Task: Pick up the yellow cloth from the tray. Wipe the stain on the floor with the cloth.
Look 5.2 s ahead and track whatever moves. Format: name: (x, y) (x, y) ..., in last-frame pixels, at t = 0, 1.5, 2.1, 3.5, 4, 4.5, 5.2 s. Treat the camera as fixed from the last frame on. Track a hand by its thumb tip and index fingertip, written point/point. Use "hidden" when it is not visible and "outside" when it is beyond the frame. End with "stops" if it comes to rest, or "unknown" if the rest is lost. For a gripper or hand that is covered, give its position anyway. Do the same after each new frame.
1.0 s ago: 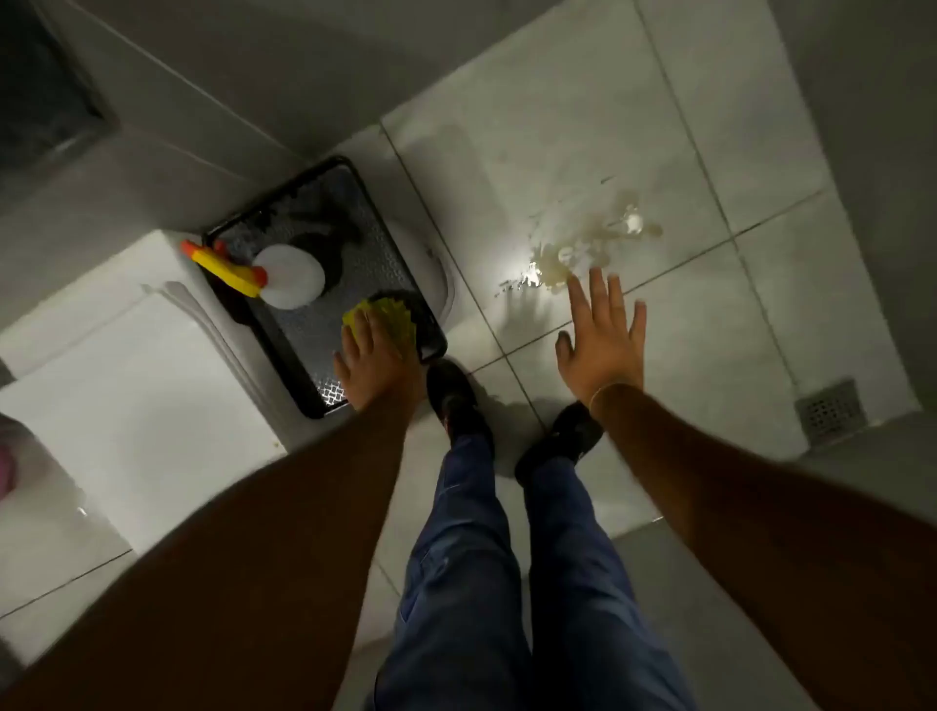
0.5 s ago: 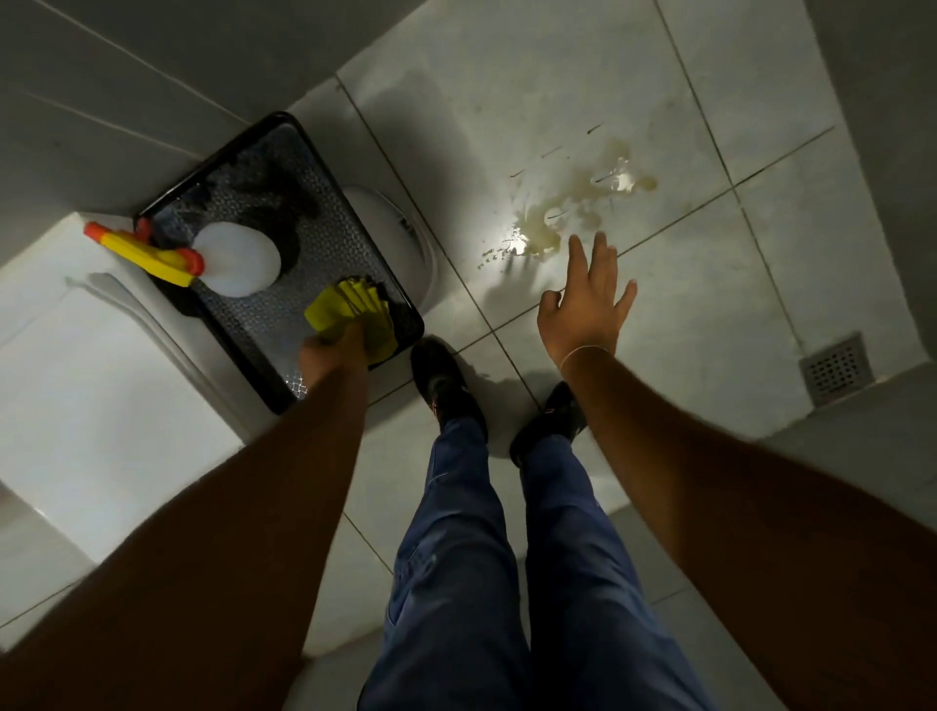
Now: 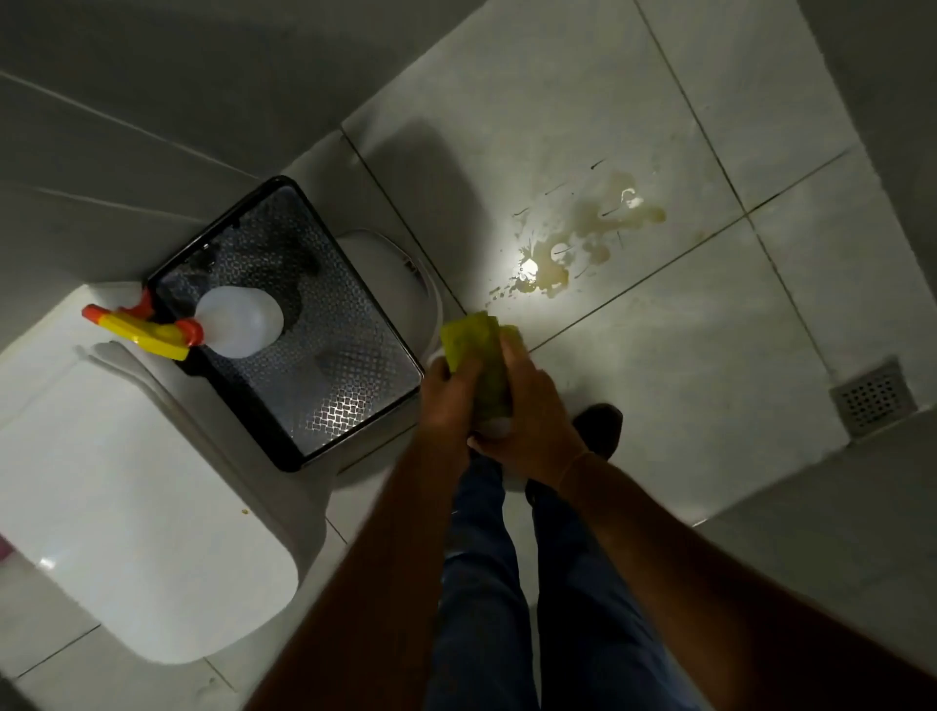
yellow cloth: (477, 359) (525, 277) (589, 252) (569, 269) (615, 226) (580, 240) (547, 238)
left hand: (482, 359)/(475, 354) (477, 342)/(453, 317) (489, 335)/(468, 305) (510, 314)/(494, 286) (510, 319)/(499, 293) (514, 321)/(498, 289) (519, 321)/(497, 287)
right hand: (463, 433)/(502, 329) (520, 307)/(512, 271) (583, 277)/(586, 242) (562, 292)/(559, 254) (606, 248)/(615, 217) (581, 267)/(569, 233) (541, 263)/(534, 227)

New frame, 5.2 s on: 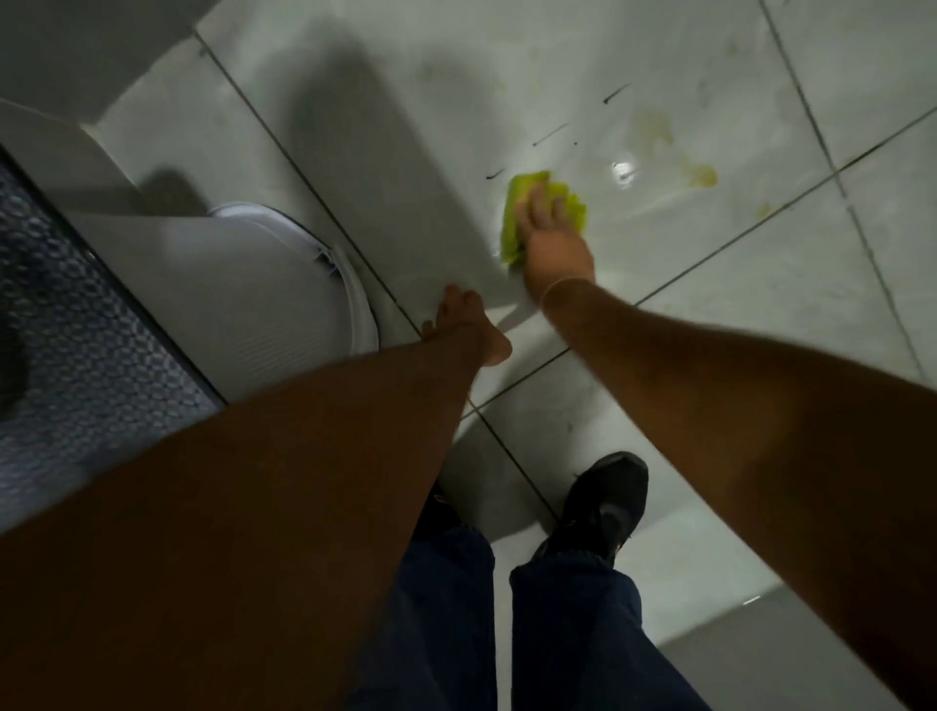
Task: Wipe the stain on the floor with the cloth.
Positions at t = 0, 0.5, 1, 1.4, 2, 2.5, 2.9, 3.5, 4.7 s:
yellow cloth: (539, 214) (581, 112) (560, 144) (502, 208) (638, 114) (759, 170) (587, 228) (694, 74) (608, 64)
left hand: (499, 344)/(464, 291) (504, 357)/(465, 291) (513, 322)/(456, 258) (513, 322)/(458, 257) (498, 316)/(461, 256) (492, 322)/(461, 256) (490, 323)/(463, 258) (488, 319)/(462, 258) (479, 314)/(456, 259)
right hand: (531, 254)/(519, 195) (568, 147)/(577, 90) (559, 187)/(541, 130) (510, 235)/(483, 191) (629, 150)/(645, 84) (722, 202)/(775, 155) (599, 267)/(570, 216) (673, 139)/(686, 60) (602, 108)/(611, 38)

